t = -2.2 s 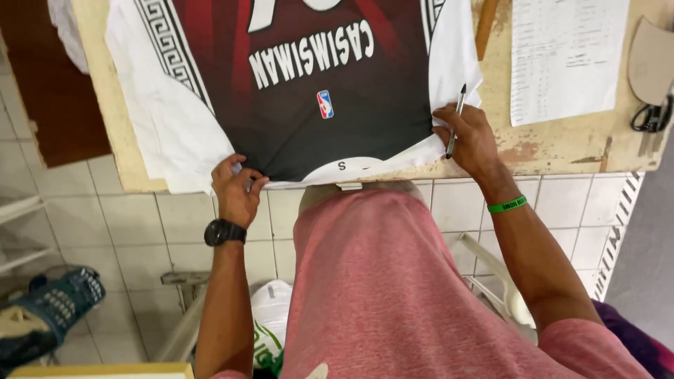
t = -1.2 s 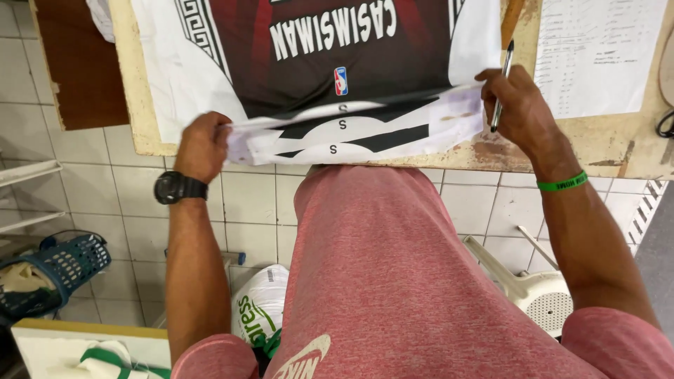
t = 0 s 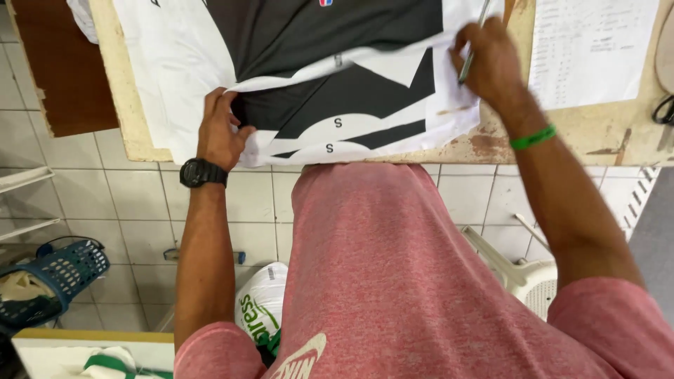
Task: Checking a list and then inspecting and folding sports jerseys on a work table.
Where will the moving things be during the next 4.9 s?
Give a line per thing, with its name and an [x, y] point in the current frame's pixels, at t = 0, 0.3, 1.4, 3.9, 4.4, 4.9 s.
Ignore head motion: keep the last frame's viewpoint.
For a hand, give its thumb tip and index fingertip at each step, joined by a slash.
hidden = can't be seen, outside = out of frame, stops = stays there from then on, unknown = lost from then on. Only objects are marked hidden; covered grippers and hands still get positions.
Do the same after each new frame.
black and clear ballpoint pen: [474, 42] [451, 80] [501, 53] hidden hidden hidden
black and red CASIMSIMAN jersey back panel: [321, 26] [314, 29] [307, 7] hidden hidden hidden
black and red jersey front panel with Nike logo: [284, 100] [284, 100] hidden outside hidden hidden
left hand: [248, 129]/[235, 95] [250, 104]/[213, 57] [253, 141]/[245, 117] outside unknown
right hand: [453, 55]/[460, 51] [425, 87]/[435, 79] [487, 61]/[485, 51] unknown

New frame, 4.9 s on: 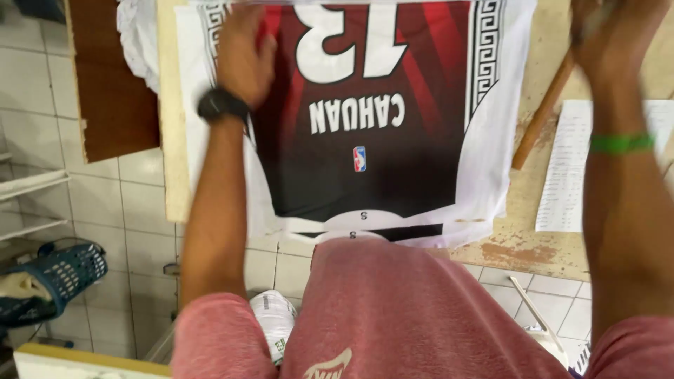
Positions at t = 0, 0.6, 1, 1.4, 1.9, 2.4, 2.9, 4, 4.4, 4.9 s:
black and clear ballpoint pen: hidden [590, 278] [666, 272] outside outside [659, 277] [644, 260] stops
left hand: [266, 35]/[256, 15] [252, 221]/[231, 213] [400, 240]/[394, 228] [516, 262]/[524, 249] [525, 266]/[533, 253] [548, 206]/[548, 183] [570, 215]/[571, 191] [594, 228]/[600, 217] stops

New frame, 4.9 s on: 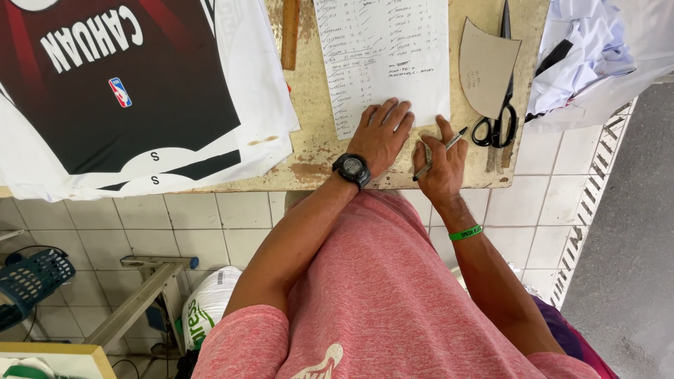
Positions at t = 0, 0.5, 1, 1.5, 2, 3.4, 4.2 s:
left hand: [410, 131]/[412, 115] [325, 82]/[322, 66] [312, 81]/[321, 69] [306, 87]/[319, 71] [306, 76]/[319, 56] [352, 40]/outside [352, 51]/[380, 23]

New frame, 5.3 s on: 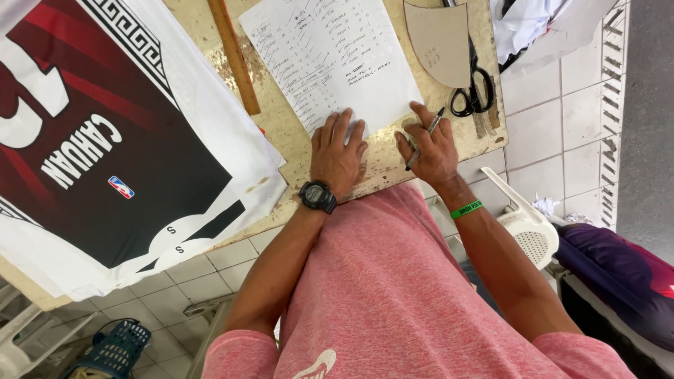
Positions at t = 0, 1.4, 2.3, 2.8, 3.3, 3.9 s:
black and clear ballpoint pen: [425, 138] [425, 144] [405, 146] [418, 140] [467, 121] [397, 82]
left hand: [367, 141]/[363, 121] [210, 237]/[186, 235] [217, 232]/[210, 220] [345, 175]/[328, 152] [355, 157]/[335, 130] [351, 156]/[331, 129]
right hand: [398, 133]/[406, 128] [397, 139]/[404, 133] [399, 131]/[395, 125] [402, 135]/[407, 112] [450, 107]/[445, 106] [371, 63]/[379, 84]

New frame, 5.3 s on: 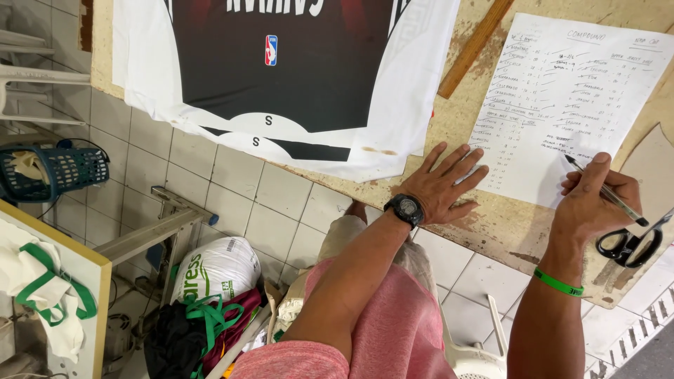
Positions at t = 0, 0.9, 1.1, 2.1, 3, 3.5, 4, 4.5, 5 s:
black and clear ballpoint pen: [607, 191] [584, 180] [580, 178] [583, 177] [594, 181] [591, 186] [581, 185] [582, 180] [580, 178]
right hand: [607, 154]/[594, 177] [585, 147]/[569, 169] [580, 145]/[568, 168] [581, 146]/[570, 168] [595, 147]/[584, 174] [590, 151]/[580, 174] [584, 156]/[570, 177] [579, 148]/[570, 173] [574, 145]/[569, 171]

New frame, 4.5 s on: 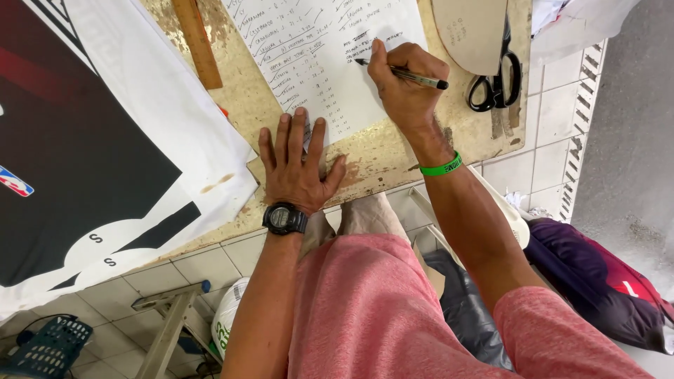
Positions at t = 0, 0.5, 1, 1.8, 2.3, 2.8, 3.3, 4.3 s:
black and clear ballpoint pen: [402, 73] [401, 70] [412, 66] [409, 67] [421, 63] [420, 72] [405, 74] [407, 72]
right hand: [373, 43]/[388, 73] [370, 42]/[387, 69] [385, 39]/[391, 62] [380, 37]/[394, 67] [391, 26]/[396, 59] [394, 35]/[400, 64] [378, 41]/[391, 71] [384, 39]/[396, 71]

